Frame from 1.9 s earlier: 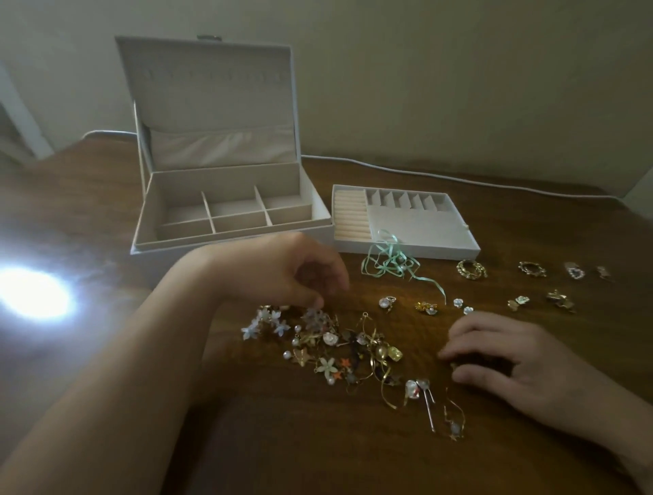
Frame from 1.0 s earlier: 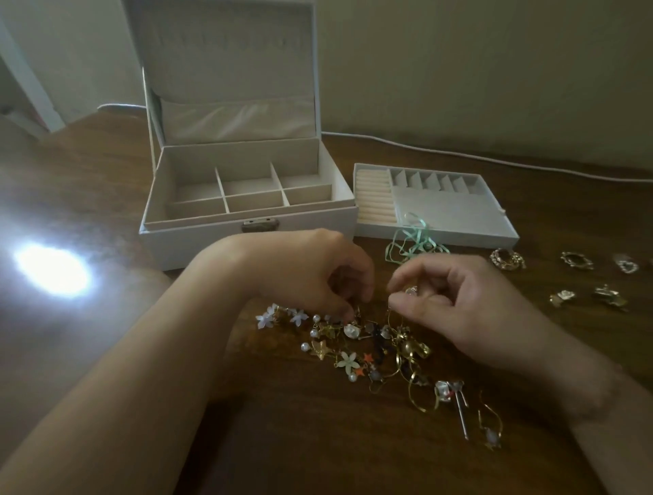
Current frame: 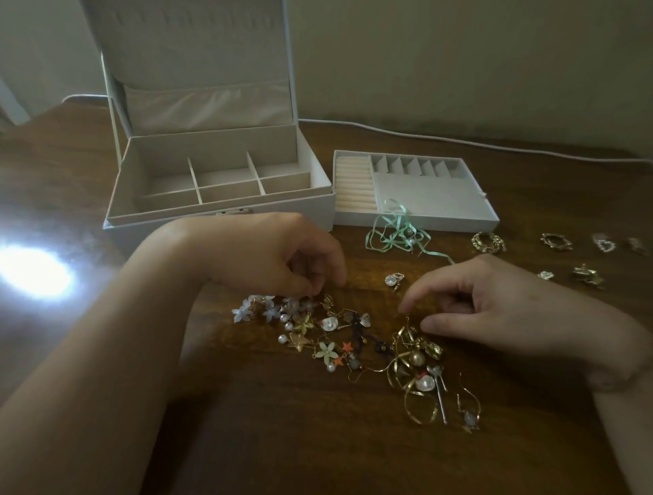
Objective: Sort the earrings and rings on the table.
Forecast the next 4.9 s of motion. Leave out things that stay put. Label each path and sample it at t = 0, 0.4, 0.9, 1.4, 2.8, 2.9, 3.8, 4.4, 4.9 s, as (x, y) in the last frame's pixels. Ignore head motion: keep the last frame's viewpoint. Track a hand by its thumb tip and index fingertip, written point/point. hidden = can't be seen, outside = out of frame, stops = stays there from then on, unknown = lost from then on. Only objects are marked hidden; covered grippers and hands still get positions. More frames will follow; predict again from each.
gold spiral earring: (400, 362) (396, 359) (372, 358) (372, 358) (372, 358) (372, 358) (372, 358) (373, 359) (388, 369)
silver bar earring: (359, 322) (359, 322) (359, 322) (359, 322) (359, 322) (359, 322) (339, 303) stops
crystal earring with red accent: (330, 324) (330, 324) (330, 324) (330, 324) (330, 324) (330, 324) hidden hidden (295, 293)
left hand: (310, 288)/(347, 285) (314, 292)/(354, 275) (312, 287)/(351, 267) (273, 281)/(310, 270) (299, 285)/(326, 292) (321, 293)/(340, 290) (324, 307)/(332, 297) (317, 299)/(332, 290) (297, 307)/(315, 289)
right hand: (417, 327)/(396, 313) (412, 321)/(401, 312) (404, 300)/(394, 299) (417, 336)/(388, 324) (437, 369)/(414, 352) (435, 367)/(421, 358) (434, 375)/(418, 352) (402, 364)/(357, 323) (412, 371)/(399, 368)

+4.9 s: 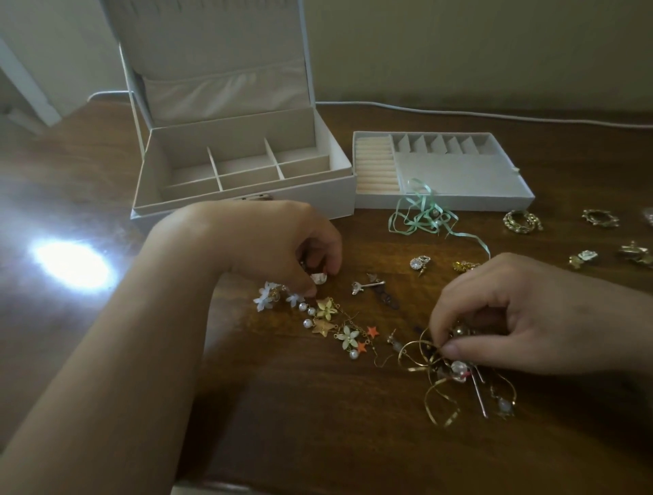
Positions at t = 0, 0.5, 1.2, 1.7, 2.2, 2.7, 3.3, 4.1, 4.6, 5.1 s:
gold spiral earring: (416, 353) (412, 268) (400, 310) stops
dark blue dangling earring: (384, 295) (384, 295) (384, 295) (384, 295) (384, 295) (384, 295) (384, 295) (388, 290) (394, 276) (403, 259)
dark blue dangling earring: hidden (425, 342) (425, 342) (425, 342) (425, 342) (425, 342) (425, 342) (427, 350) (434, 333) (441, 314)
gold pearl earring: (460, 333) (460, 333) (460, 333) (429, 308) (419, 290) stops
crystal earring with red accent: (318, 278) (331, 272) stops
left hand: (320, 292)/(338, 274) (341, 313)/(346, 273) (329, 284)/(340, 266) (328, 285)/(342, 266) (327, 284)/(340, 265) (320, 276)/(339, 264) (329, 260)/(348, 258) (386, 300)/(393, 288) (384, 293)/(382, 293) (383, 259)/(383, 263)
right hand: (442, 356)/(428, 352) (432, 284)/(430, 287) (447, 341)/(425, 340) (447, 341)/(423, 322) (445, 321)/(435, 306) (441, 355)/(425, 344) (518, 331)/(479, 315) (427, 352)/(408, 355) (428, 369)/(428, 357) (452, 320)/(425, 299)

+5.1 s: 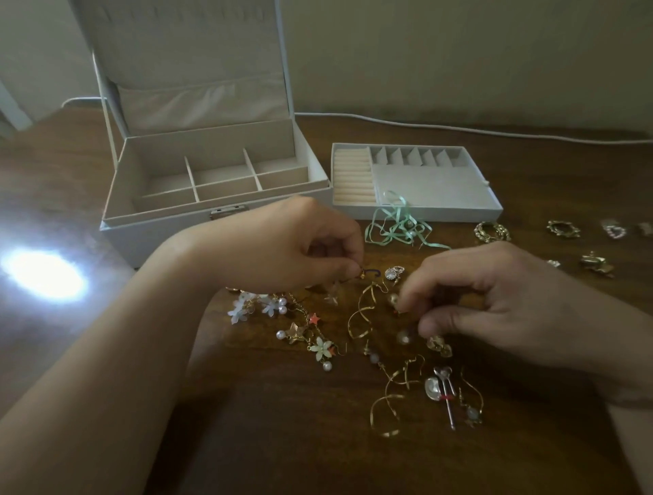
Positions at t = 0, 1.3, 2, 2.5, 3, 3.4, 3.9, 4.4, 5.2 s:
dark blue dangling earring: (365, 274) (431, 214) (422, 222) (417, 222) hidden hidden hidden hidden hidden
dark blue dangling earring: (410, 325) (445, 206) (436, 218) (431, 216) hidden hidden hidden hidden hidden
silver bar earring: (333, 294) (413, 235) (397, 234) (394, 234) hidden hidden hidden hidden hidden
left hand: (356, 270)/(355, 275) (402, 258)/(412, 233) (403, 257)/(401, 240) (390, 248)/(399, 235) unknown
right hand: (419, 331)/(394, 311) (453, 213)/(435, 219) (444, 224)/(430, 222) (436, 228)/(434, 224) unknown

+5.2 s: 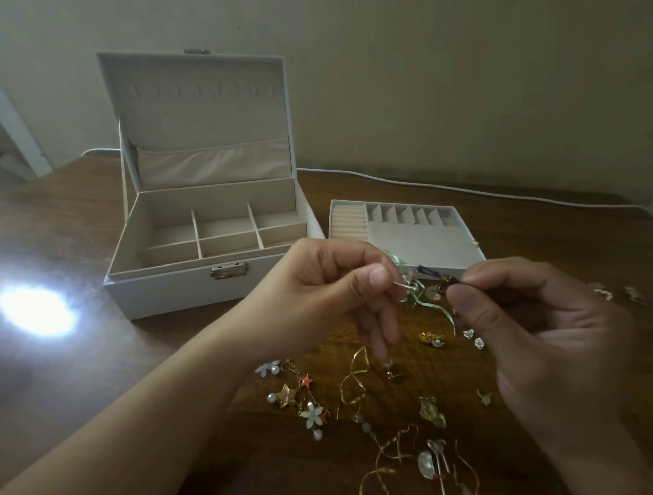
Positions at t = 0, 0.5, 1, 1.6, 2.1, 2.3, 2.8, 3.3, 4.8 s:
dark blue dangling earring: hidden (603, 238) (652, 330) (633, 330) (640, 336) stops
dark blue dangling earring: hidden (615, 236) outside (643, 335) outside stops
silver bar earring: hidden (402, 310) (434, 331) (431, 330) (336, 319) (316, 328) (337, 374) (432, 340) hidden
silver bar earring: (439, 466) (439, 466) (439, 466) (439, 466) (439, 466) (439, 466) (446, 478) (429, 318) hidden

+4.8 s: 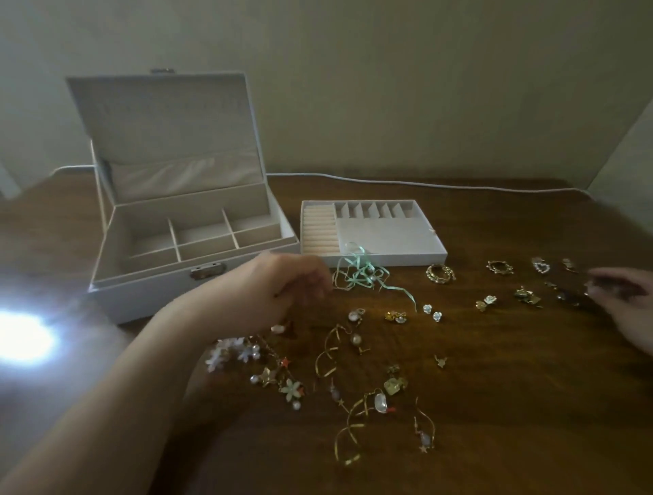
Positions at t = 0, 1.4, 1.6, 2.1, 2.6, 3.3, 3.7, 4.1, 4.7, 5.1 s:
gold spiral earring: (349, 434) (349, 434) (349, 434) (349, 434) (349, 434) (349, 434) (349, 434) (349, 434) (313, 428) (287, 424)
gold pearl earring: (356, 340) (367, 317) (367, 316) (363, 318) (369, 312) (381, 284) (395, 279) (487, 257) (442, 279) (409, 295)
gold pearl earring: hidden hidden hidden hidden (178, 347) (318, 246) (387, 270) (498, 256) (441, 282) (402, 300)
pale blue flower cluster earrings: (231, 352) (224, 354) (216, 355) (205, 352) (213, 344) stops
yellow gem gold earring: (394, 384) (394, 384) (394, 384) (394, 384) (394, 384) (394, 384) (394, 384) (394, 384) (369, 371) (366, 371)
left hand: (290, 291)/(327, 292) (251, 342)/(267, 311) (219, 349)/(243, 309) (204, 331)/(217, 316) (177, 336)/(198, 320) (317, 257)/(326, 246) (394, 282)/(377, 272) (416, 321)/(408, 310) (350, 435)/(383, 387) (338, 448)/(372, 376)
right hand: (611, 297)/(616, 284) (356, 327)/(347, 317) (358, 325)/(347, 315) (353, 330)/(344, 320) (351, 319)/(353, 314) (383, 294)/(368, 276) (400, 277)/(372, 264) (500, 225)/(483, 227) (477, 235)/(481, 249) (397, 308)/(382, 310)

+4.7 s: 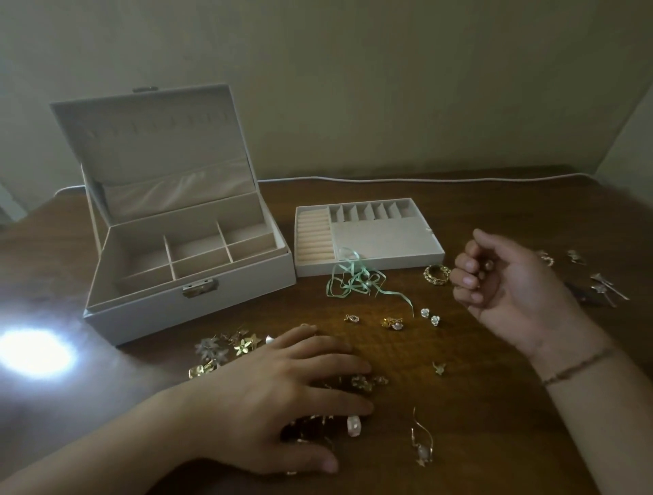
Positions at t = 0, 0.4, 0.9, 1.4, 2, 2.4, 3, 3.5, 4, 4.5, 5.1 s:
small gold stud earring: (439, 368) (439, 368) hidden hidden (435, 369) (414, 368) (318, 437) stops
gold spiral earring: hidden hidden hidden hidden hidden hidden hidden hidden (248, 317) (234, 300) (257, 295)
gold spiral earring: (306, 448) (278, 444) (251, 451) (225, 458) (228, 454) (228, 442) (228, 442) (228, 442) (228, 442) (220, 449) (275, 305)
gold pearl earring: (436, 283) (402, 302) (365, 347) (356, 362) (356, 358) (356, 358) (356, 358) (356, 358) (356, 358) hidden hidden
gold pearl earring: (435, 286) (395, 307) (359, 351) (346, 371) (338, 369) stops
gold hook earring with grey bead: (423, 451) (423, 451) (423, 451) (423, 451) (423, 451) (423, 451) (418, 450) (413, 450) (380, 459) stops
crystal earring with red accent: (354, 426) (354, 426) (322, 437) (302, 425) (278, 411) stops
yellow gem gold earring: (364, 383) (359, 384) hidden hidden (273, 397) stops
left hand: (344, 452)/(378, 399) (330, 468)/(365, 390) (320, 430)/(332, 431) (278, 415)/(295, 419) (268, 419)/(297, 411) (240, 323)/(272, 317) (235, 342)/(252, 330) (254, 375)/(273, 359) (233, 335)/(233, 330) (221, 305)/(220, 305) (238, 304)/(239, 297)
right hand: (470, 235)/(474, 250) (391, 315)/(373, 320) (356, 351)/(333, 358) (359, 380)/(325, 372) (435, 379)/(412, 355) (415, 383)/(405, 371) (325, 445)/(311, 439) (413, 440)/(381, 432) (347, 413)/(332, 399) (236, 462)/(230, 447) (267, 307)/(257, 290)

